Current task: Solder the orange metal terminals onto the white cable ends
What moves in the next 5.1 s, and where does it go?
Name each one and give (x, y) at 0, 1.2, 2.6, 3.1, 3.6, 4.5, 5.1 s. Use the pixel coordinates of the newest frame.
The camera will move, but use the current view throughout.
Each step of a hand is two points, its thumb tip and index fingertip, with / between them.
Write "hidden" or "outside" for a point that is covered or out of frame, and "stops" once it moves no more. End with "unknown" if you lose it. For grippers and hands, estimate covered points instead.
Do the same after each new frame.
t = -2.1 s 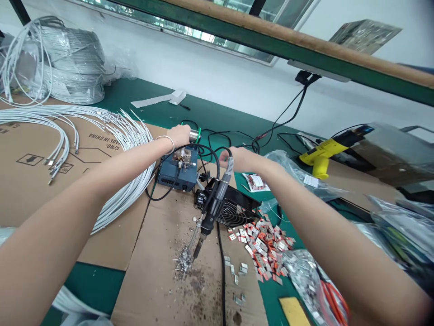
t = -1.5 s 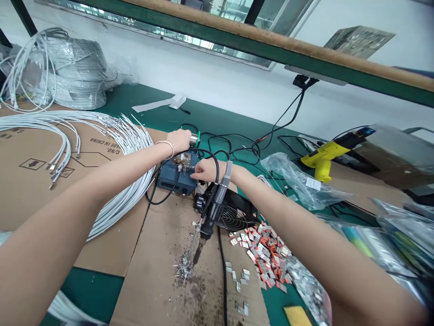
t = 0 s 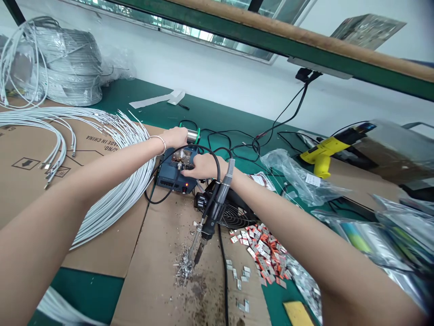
left hand: (189, 146)/(186, 143) (186, 147)/(184, 142) (182, 150)/(180, 149) unknown

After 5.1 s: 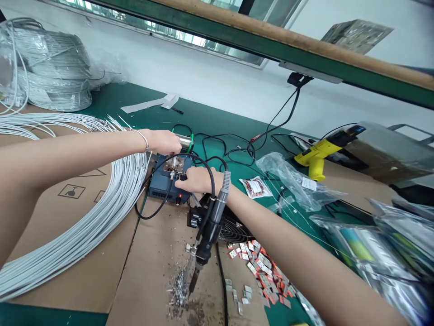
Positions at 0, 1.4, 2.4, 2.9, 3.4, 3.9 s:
left hand: (169, 151)/(167, 157) (168, 152)/(170, 159) (168, 151)/(171, 156) (173, 155)/(175, 156) (176, 156)/(176, 158) (174, 154)/(176, 160)

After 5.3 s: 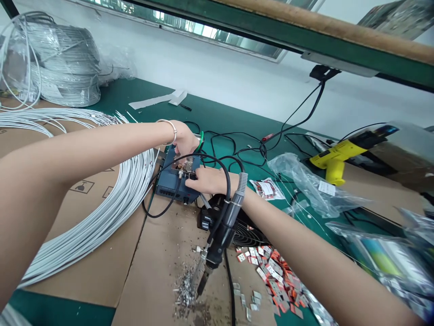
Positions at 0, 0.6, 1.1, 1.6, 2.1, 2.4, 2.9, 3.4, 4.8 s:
left hand: (181, 166)/(180, 160) (183, 167)/(183, 159) (186, 165)/(182, 160) (185, 159)/(184, 161) (184, 156)/(185, 162) (181, 151)/(189, 158) (183, 149)/(182, 156) stops

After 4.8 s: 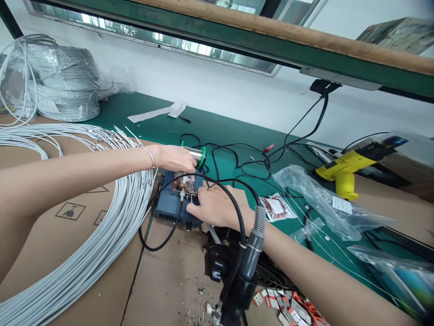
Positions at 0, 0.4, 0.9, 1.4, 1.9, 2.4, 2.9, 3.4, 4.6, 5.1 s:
left hand: (185, 168)/(183, 174) (182, 166)/(180, 173) (181, 167)/(182, 174) (148, 173)/(156, 176) (177, 171)/(182, 174) (181, 163)/(194, 170) (178, 158)/(180, 167) (182, 157)/(182, 168) (187, 144)/(189, 150) (187, 140)/(186, 151)
right hand: (191, 202)/(200, 202) (192, 201)/(199, 199) (188, 202)/(195, 196) (181, 202)/(198, 204) (190, 196)/(199, 198) (193, 199)/(201, 201) (191, 198)/(202, 199) (196, 199)/(202, 199) (196, 168)/(193, 167) (190, 166)/(188, 172)

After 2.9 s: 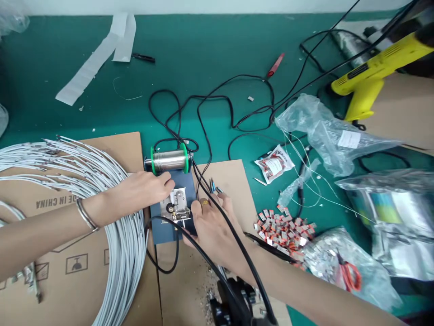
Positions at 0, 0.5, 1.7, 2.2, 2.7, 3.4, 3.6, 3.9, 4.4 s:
left hand: (152, 182)/(160, 187) (157, 181)/(164, 189) (155, 166)/(162, 174) (152, 167)/(158, 176) (171, 181)/(167, 182) (171, 180)/(168, 186) (174, 182)/(169, 189) (171, 176)/(166, 182) (171, 176)/(165, 185)
right hand: (184, 225)/(196, 215) (189, 223)/(196, 214) (179, 190)/(175, 181) (172, 182)/(172, 186) (186, 228)/(201, 210) (186, 223)/(195, 213) (186, 222)/(195, 213) (185, 223)/(196, 214) (190, 221)/(195, 217)

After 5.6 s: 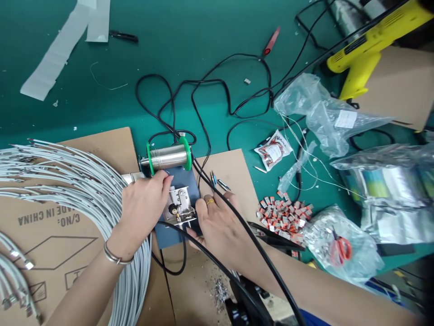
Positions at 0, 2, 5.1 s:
orange-handled scissors: (340, 246) (247, 205) (209, 195)
left hand: (169, 177)/(162, 182) (185, 249)/(191, 235) (182, 237)/(191, 226)
right hand: (193, 225)/(200, 215) (249, 207)/(241, 205) (209, 205)/(218, 203)

